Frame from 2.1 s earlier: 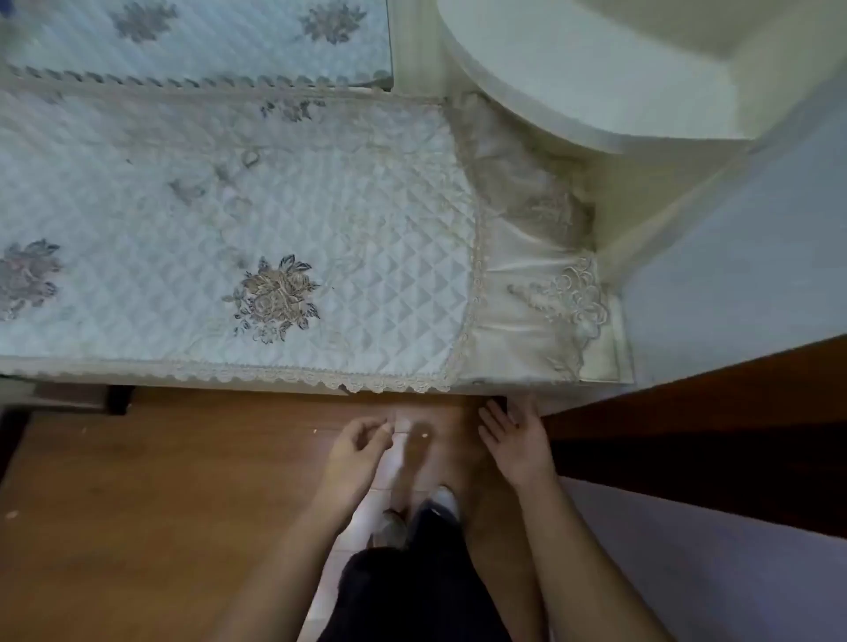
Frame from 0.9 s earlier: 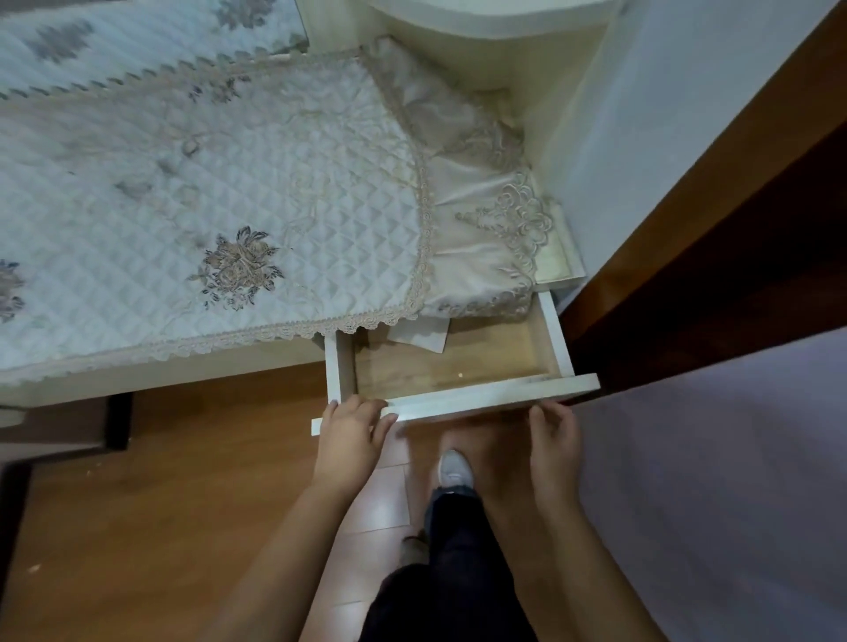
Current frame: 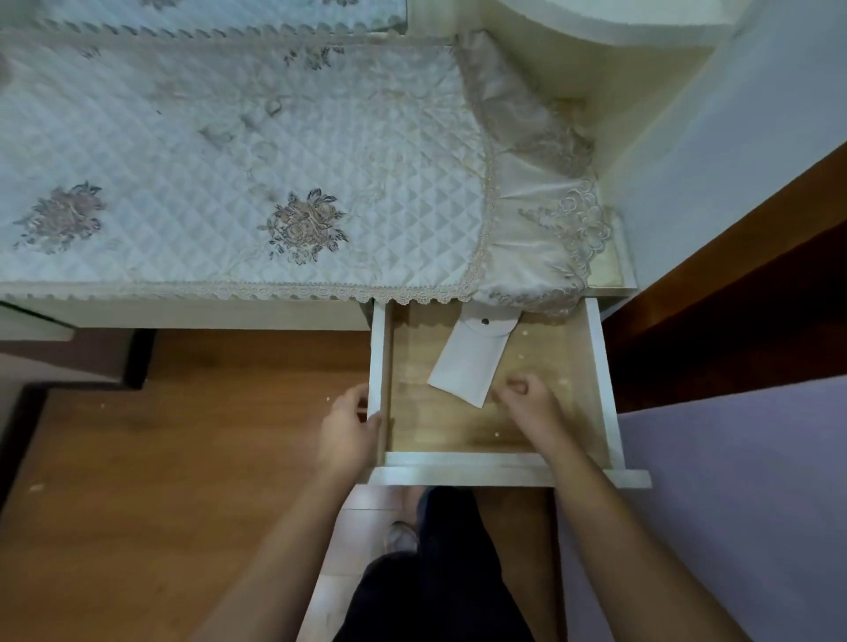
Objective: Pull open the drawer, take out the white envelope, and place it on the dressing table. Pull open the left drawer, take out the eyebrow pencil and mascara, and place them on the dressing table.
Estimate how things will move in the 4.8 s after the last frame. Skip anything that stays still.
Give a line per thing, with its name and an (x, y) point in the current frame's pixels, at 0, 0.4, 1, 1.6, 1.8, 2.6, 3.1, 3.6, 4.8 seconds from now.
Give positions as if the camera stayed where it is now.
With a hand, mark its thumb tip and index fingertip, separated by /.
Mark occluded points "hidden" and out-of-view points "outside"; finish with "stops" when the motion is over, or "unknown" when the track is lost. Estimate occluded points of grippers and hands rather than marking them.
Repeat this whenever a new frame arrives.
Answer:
white wooden drawer: (490, 394) (484, 397) (484, 397) (484, 397) (484, 397) (488, 393) (485, 355) (485, 306) (423, 311)
white envelope pouch with snap: (474, 352) (467, 348) (498, 382) (380, 212) (358, 202) stops
left hand: (381, 408)/(375, 383) (379, 410)/(374, 388) (380, 412)/(375, 390) (380, 410)/(374, 387) (379, 408)/(372, 384) (379, 483)/(369, 439) (378, 406)/(342, 336) (374, 330)/(349, 291) (97, 555)/(101, 549)
right hand: (492, 382)/(503, 379) (459, 377)/(481, 378) (538, 407)/(533, 393) (413, 242)/(416, 230) (396, 235)/(403, 213) (507, 468)/(512, 447) (512, 383)/(524, 375) (489, 310)/(488, 307) (360, 384)/(362, 373)

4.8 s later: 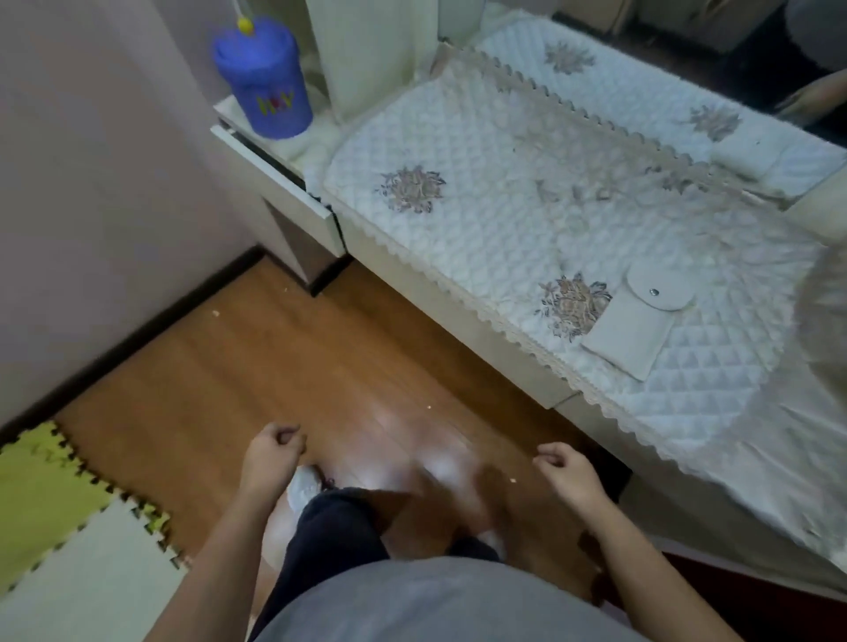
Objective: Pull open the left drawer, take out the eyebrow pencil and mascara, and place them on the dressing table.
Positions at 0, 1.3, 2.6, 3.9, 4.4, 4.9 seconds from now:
white wooden drawer: (275, 189) (275, 189) (232, 210) (248, 225) (239, 215) (236, 214)
slim silver eyebrow pencil: hidden hidden (246, 200) (227, 191) (215, 192) (182, 178)
dark mascara tube: hidden hidden (203, 173) (215, 182) (198, 180) (161, 162)
left hand: (299, 435)/(298, 430) (174, 149)/(181, 148) (165, 164)/(182, 156) (177, 171)/(191, 159) (147, 182)/(172, 161) (132, 189)/(156, 171)
right hand: (535, 460)/(535, 449) (285, 191)/(310, 195) (216, 238)/(227, 255) (225, 209)/(240, 210) (211, 201)/(213, 208) (182, 189)/(171, 187)

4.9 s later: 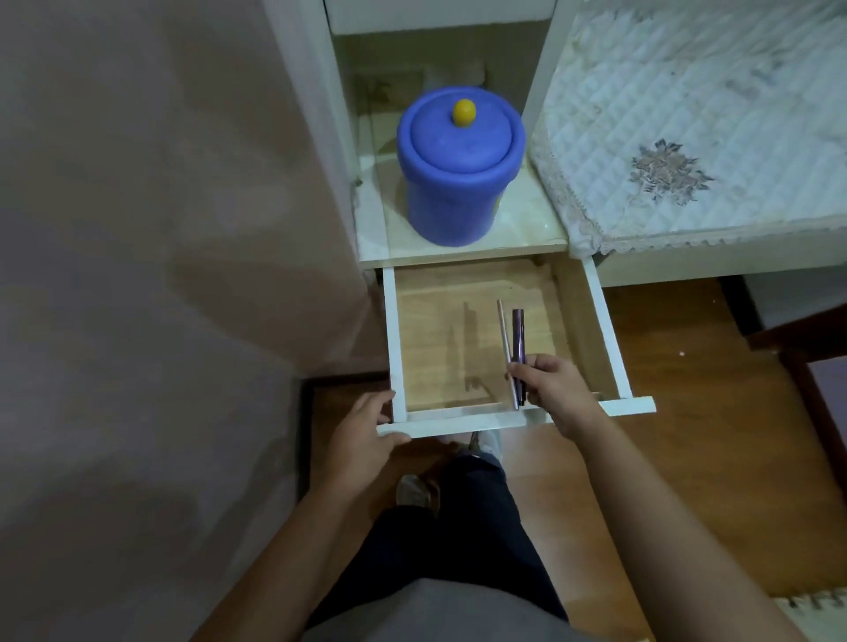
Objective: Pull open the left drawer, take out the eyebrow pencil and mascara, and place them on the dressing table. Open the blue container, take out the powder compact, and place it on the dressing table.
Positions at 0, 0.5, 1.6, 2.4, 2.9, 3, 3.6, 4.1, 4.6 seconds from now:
white wooden drawer: (500, 347) (492, 309) (482, 272) stops
slim silver eyebrow pencil: (508, 355) (537, 320) (591, 271) (725, 141) stops
dark mascara tube: (519, 355) (549, 322) (605, 269) (765, 126) (757, 138) stops
blue lid with yellow knob: (462, 130) (462, 130) (462, 130) (462, 130) (462, 130) (462, 130) (460, 127) (472, 116) (557, 123)
left hand: (407, 429)/(394, 386) (394, 370)/(391, 312) (419, 266)/(405, 262) (646, 192)/(625, 159) (661, 160)/(634, 150) (660, 138)/(633, 133) (482, 160)/(417, 138) (470, 150)/(415, 132) (472, 148)/(448, 110)
right hand: (508, 367)/(512, 375) (532, 334)/(531, 341) (586, 282)/(585, 285) (754, 136)/(761, 143) (751, 113)/(739, 113) (718, 107)/(710, 104) (469, 121)/(462, 98) (475, 89)/(472, 79) (568, 95)/(566, 87)

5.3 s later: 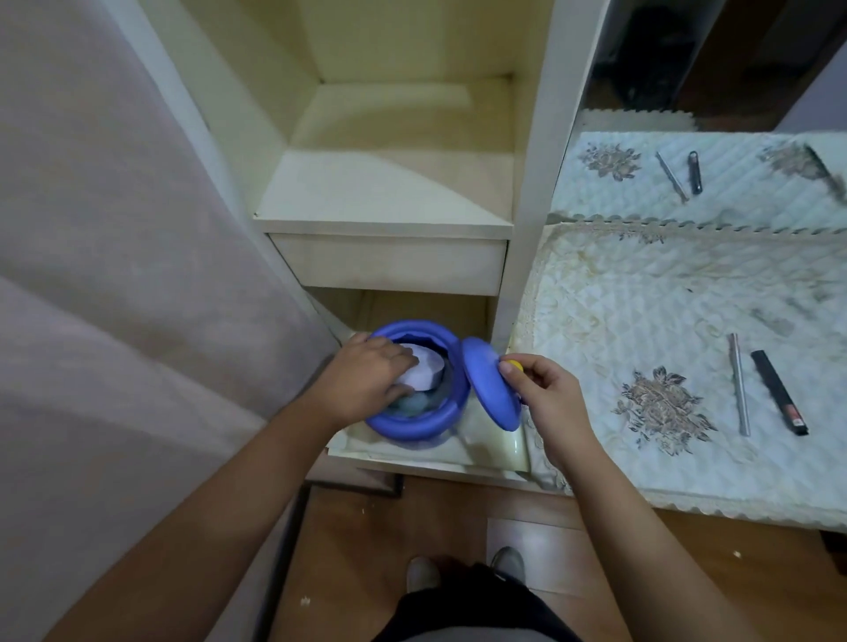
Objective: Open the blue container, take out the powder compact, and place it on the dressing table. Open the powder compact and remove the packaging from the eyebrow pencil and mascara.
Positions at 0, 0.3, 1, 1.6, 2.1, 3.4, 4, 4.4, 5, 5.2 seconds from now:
blue lid with yellow knob: (491, 383) (487, 383) (416, 368) (408, 371) (403, 357) stops
round white powder compact: (418, 367) (420, 364) (303, 411) (301, 413) (308, 403) (690, 399) (665, 365) (677, 364) (717, 371) (723, 373)
left hand: (403, 391)/(409, 363) (398, 379)/(408, 364) (285, 425)/(269, 409) (279, 427)/(264, 405) (292, 413)/(275, 394) (679, 421)/(676, 401) (674, 409)/(622, 343) (706, 388)/(650, 336) (757, 401)/(726, 340) (756, 411)/(730, 346)
right hand: (501, 363)/(498, 362) (498, 365)/(493, 359) (407, 359)/(409, 342) (394, 373)/(398, 342) (400, 425)/(445, 340) outside (780, 373)/(770, 361) (696, 372)/(692, 342) (727, 378)/(706, 347) (741, 381)/(713, 350)

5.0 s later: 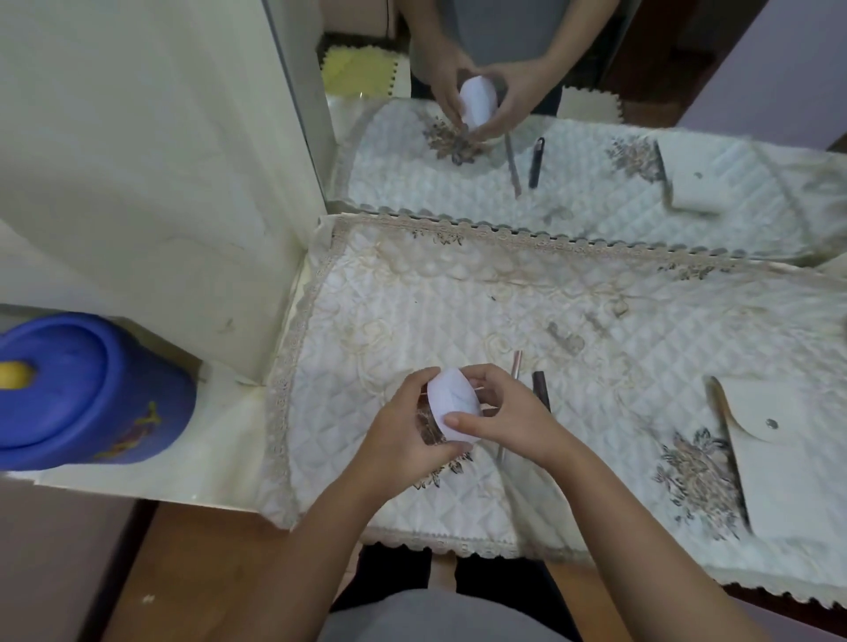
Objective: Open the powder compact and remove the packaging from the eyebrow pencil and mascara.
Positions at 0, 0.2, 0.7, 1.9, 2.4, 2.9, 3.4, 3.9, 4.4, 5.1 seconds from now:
slim silver eyebrow pencil: (510, 394) (510, 394) (510, 394) (510, 394) (510, 394) (514, 400) (513, 419) (485, 440) (464, 407) (478, 399)
dark mascara tube: (541, 394) (541, 394) (541, 394) (541, 394) (541, 394) (541, 394) (541, 394) (541, 394) (541, 394) (538, 413)
round white powder compact: (453, 404) (456, 408) (442, 403) (395, 376) stops
small rose-silver pencil cap: hidden hidden hidden hidden hidden hidden (540, 375) (571, 359) (501, 375) (523, 386)
left hand: (474, 444)/(452, 373) (472, 455)/(452, 381) (441, 444)/(428, 375) (391, 420)/(373, 354) (456, 420)/(443, 395) (513, 404)/(507, 402) (511, 424)/(527, 426) (486, 434)/(504, 438) (476, 407)/(466, 406) (506, 404)/(501, 403)
right hand: (440, 419)/(451, 375) (452, 423)/(452, 380) (451, 420)/(447, 370) (413, 311)/(416, 335) (547, 376)/(539, 369) (561, 403)/(559, 399) (534, 374)/(525, 381) (562, 358)/(552, 364) (495, 375)/(506, 379) (529, 408)/(547, 409)

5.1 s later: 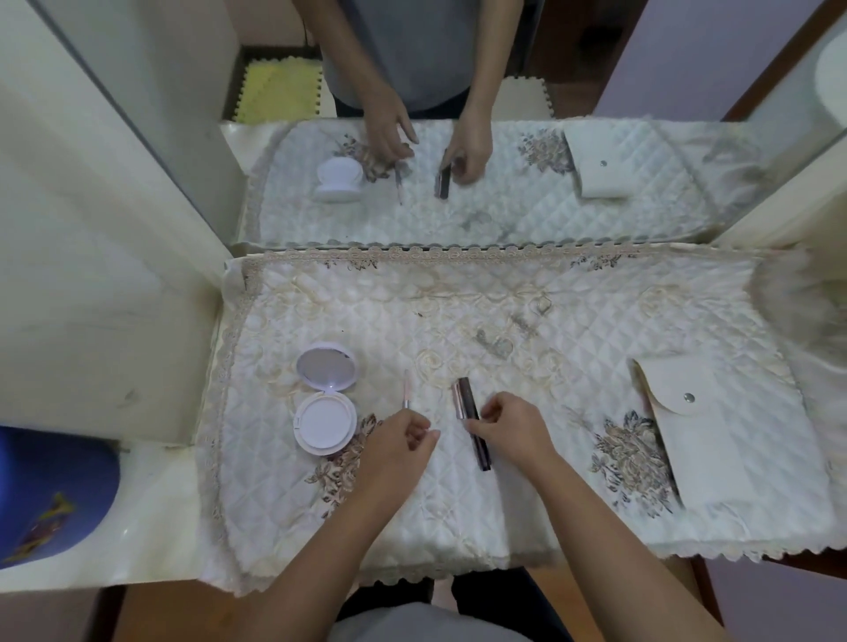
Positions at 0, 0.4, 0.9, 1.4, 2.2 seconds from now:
dark mascara tube: (474, 424) (526, 392) (591, 397) (569, 421) (543, 418)
dark mascara cap: hidden (531, 359) (592, 363) (638, 339) (572, 391)
left hand: (435, 425)/(430, 425) (517, 423)/(510, 420) (592, 409)/(590, 410) (561, 420)/(570, 426) (547, 418)/(526, 418)
right hand: (463, 422)/(481, 419) (519, 393)/(517, 395) (583, 361)/(581, 363) (633, 336)/(628, 343) (566, 389)/(576, 383)

